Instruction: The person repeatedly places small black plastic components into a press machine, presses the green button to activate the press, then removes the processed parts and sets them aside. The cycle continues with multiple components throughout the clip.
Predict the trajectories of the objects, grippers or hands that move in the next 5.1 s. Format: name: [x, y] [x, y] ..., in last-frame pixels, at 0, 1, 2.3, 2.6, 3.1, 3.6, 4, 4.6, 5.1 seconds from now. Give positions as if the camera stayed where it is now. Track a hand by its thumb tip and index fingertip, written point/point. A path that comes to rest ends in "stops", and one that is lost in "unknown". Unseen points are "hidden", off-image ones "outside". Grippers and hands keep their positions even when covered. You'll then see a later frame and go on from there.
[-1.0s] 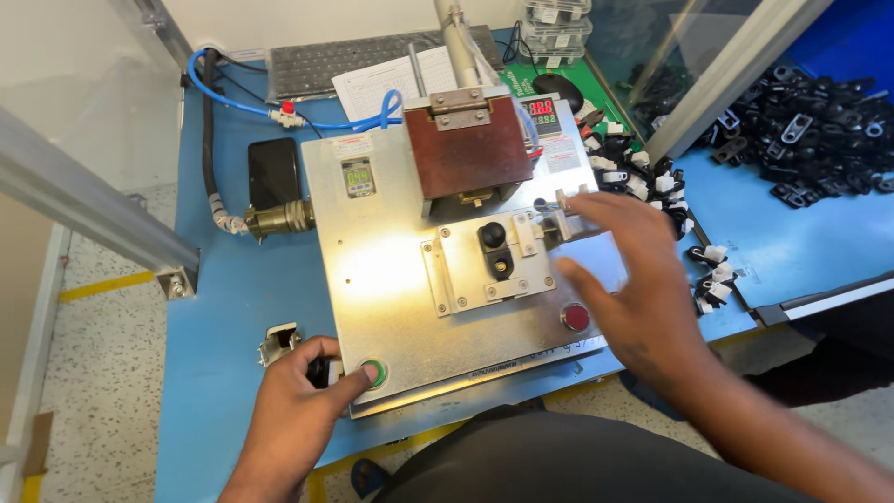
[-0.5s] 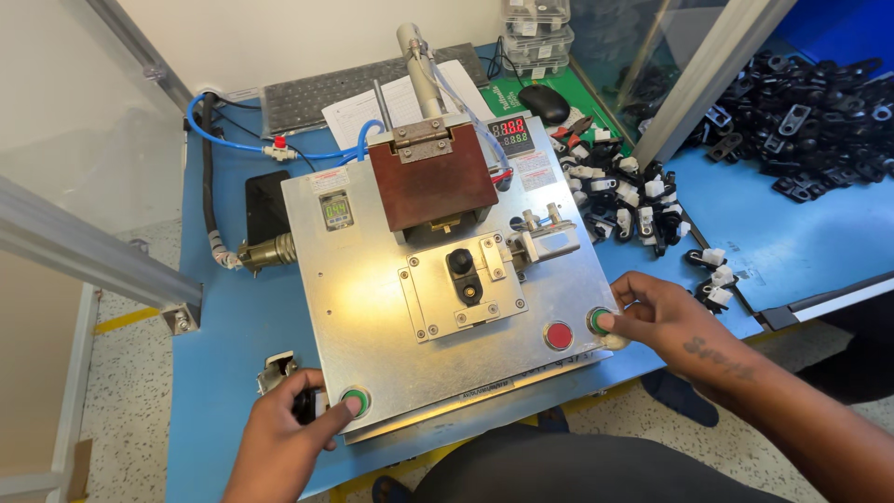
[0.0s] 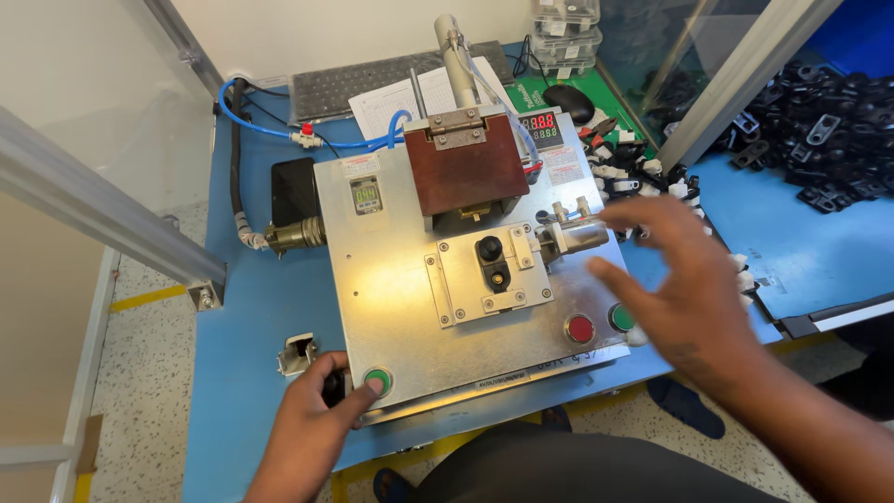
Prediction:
black plastic component: [334, 387] [318, 391] [336, 393] [320, 399] [483, 277] [464, 268] [244, 307] [337, 387] [343, 398]
black component with white clip: [727, 271] [727, 271] [727, 271] [727, 271] [707, 229] [515, 246] [301, 287] [307, 329] [312, 363]
left hand: [383, 384]/[370, 379] [362, 382]/[360, 375] [375, 384]/[362, 377] [372, 384]/[331, 366] [530, 278]/[503, 243] [493, 251]/[480, 242] [283, 277]/[277, 273] [388, 378]/[377, 375] [392, 383]/[375, 383]
right hand: [580, 278]/[592, 235] [459, 259]/[475, 265] [631, 320]/[640, 317] [671, 294]/[680, 283] [724, 234]/[734, 218] [506, 240]/[509, 228] [460, 264]/[476, 248] [616, 316]/[628, 304] [622, 327]/[630, 322]

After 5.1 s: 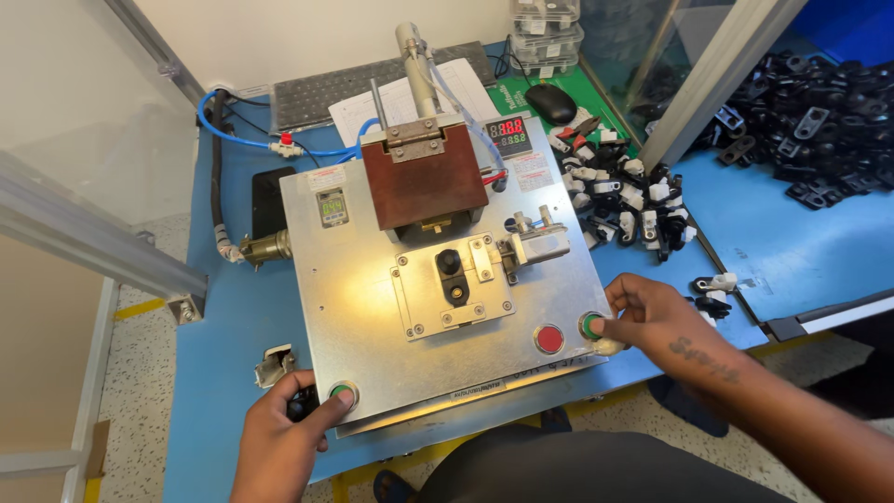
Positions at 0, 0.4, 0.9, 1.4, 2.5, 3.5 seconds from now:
black plastic component: [302, 404] [247, 426] [213, 428] [267, 399] [280, 394] [287, 388]
black component with white clip: [267, 371] [277, 394] [241, 392] [288, 388] [298, 384] [302, 381]
left hand: [351, 388]/[339, 386] [280, 393]/[276, 376] [260, 389]/[255, 384] [321, 387]/[318, 380] [341, 387]/[328, 382] [342, 387]/[333, 382]
right hand: [585, 325]/[597, 319] [458, 281]/[458, 254] [400, 279]/[399, 271] [401, 270]/[410, 269] [576, 318]/[589, 313] [591, 319]/[592, 307]

